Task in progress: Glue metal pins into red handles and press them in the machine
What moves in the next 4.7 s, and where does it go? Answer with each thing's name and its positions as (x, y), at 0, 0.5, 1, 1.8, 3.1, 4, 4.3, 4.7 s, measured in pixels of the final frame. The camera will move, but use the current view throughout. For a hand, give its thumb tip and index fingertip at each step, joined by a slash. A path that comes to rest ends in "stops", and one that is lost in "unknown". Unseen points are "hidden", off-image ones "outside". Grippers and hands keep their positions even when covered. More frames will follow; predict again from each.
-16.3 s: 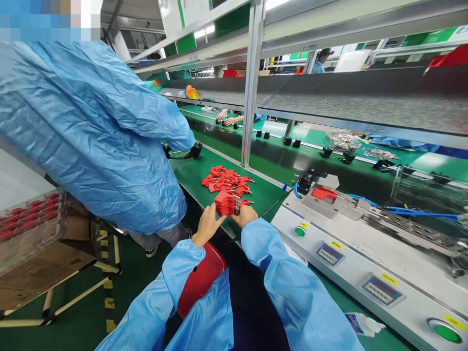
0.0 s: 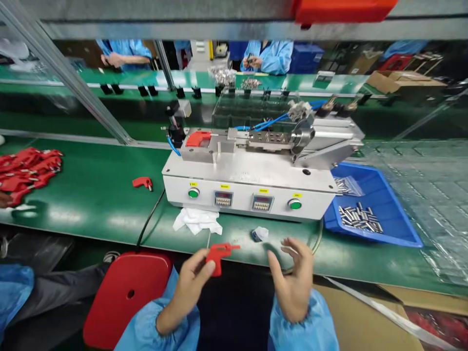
red plastic handle: (219, 256) (210, 249) (212, 254) (213, 255) (192, 245) (204, 129) (211, 132) (205, 144)
red handle with metal pin: (198, 138) (198, 138) (198, 138) (198, 138) (198, 138) (250, 156) (256, 167) (256, 173)
small white glue bottle: (260, 235) (264, 241) (264, 258) (263, 258) (263, 240) stops
left hand: (215, 258)/(220, 258) (211, 253)/(213, 248) (214, 258)/(215, 251) (215, 259)/(216, 253) (195, 241)/(195, 230) (197, 135)/(198, 124) (206, 133)/(203, 134) (205, 145)/(199, 143)
right hand: (273, 252)/(286, 233) (269, 242)/(262, 239) (255, 251)/(259, 246) (254, 251)/(258, 246) (268, 197)/(258, 184) (258, 152)/(259, 155) (268, 167)/(266, 164) (375, 200)/(368, 202)

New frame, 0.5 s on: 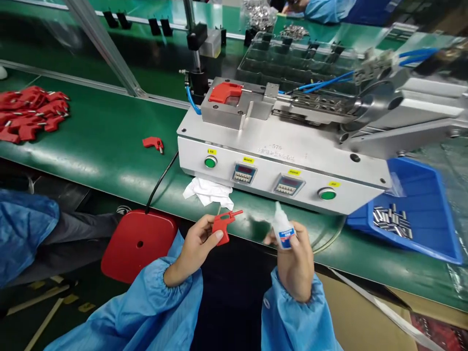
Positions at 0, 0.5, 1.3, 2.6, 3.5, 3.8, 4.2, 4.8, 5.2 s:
red plastic handle: (223, 224) (225, 230) (226, 231) (204, 217) (239, 78) (245, 86) (234, 103) (234, 102) (240, 95)
red handle with metal pin: (225, 93) (225, 93) (225, 93) (225, 93) (292, 126) (296, 142) (292, 150) stops
small white glue bottle: (283, 228) (280, 245) (280, 245) (282, 226) stops
small metal pin: hidden hidden hidden hidden hidden hidden hidden (417, 205) (461, 182)
left hand: (224, 229)/(225, 224) (226, 234)/(227, 227) (227, 235)/(228, 229) (208, 214)/(207, 202) (227, 88)/(231, 71) (238, 87)/(233, 89) (236, 103)/(225, 102) (237, 105)/(226, 103) (239, 101)/(230, 105)
right hand: (291, 230)/(280, 225) (272, 237)/(276, 231) (272, 236)/(276, 232) (312, 182)/(303, 164) (303, 122)/(302, 127) (312, 145)/(307, 140) (442, 208)/(429, 209) (403, 210)/(407, 207) (464, 182)/(437, 172)

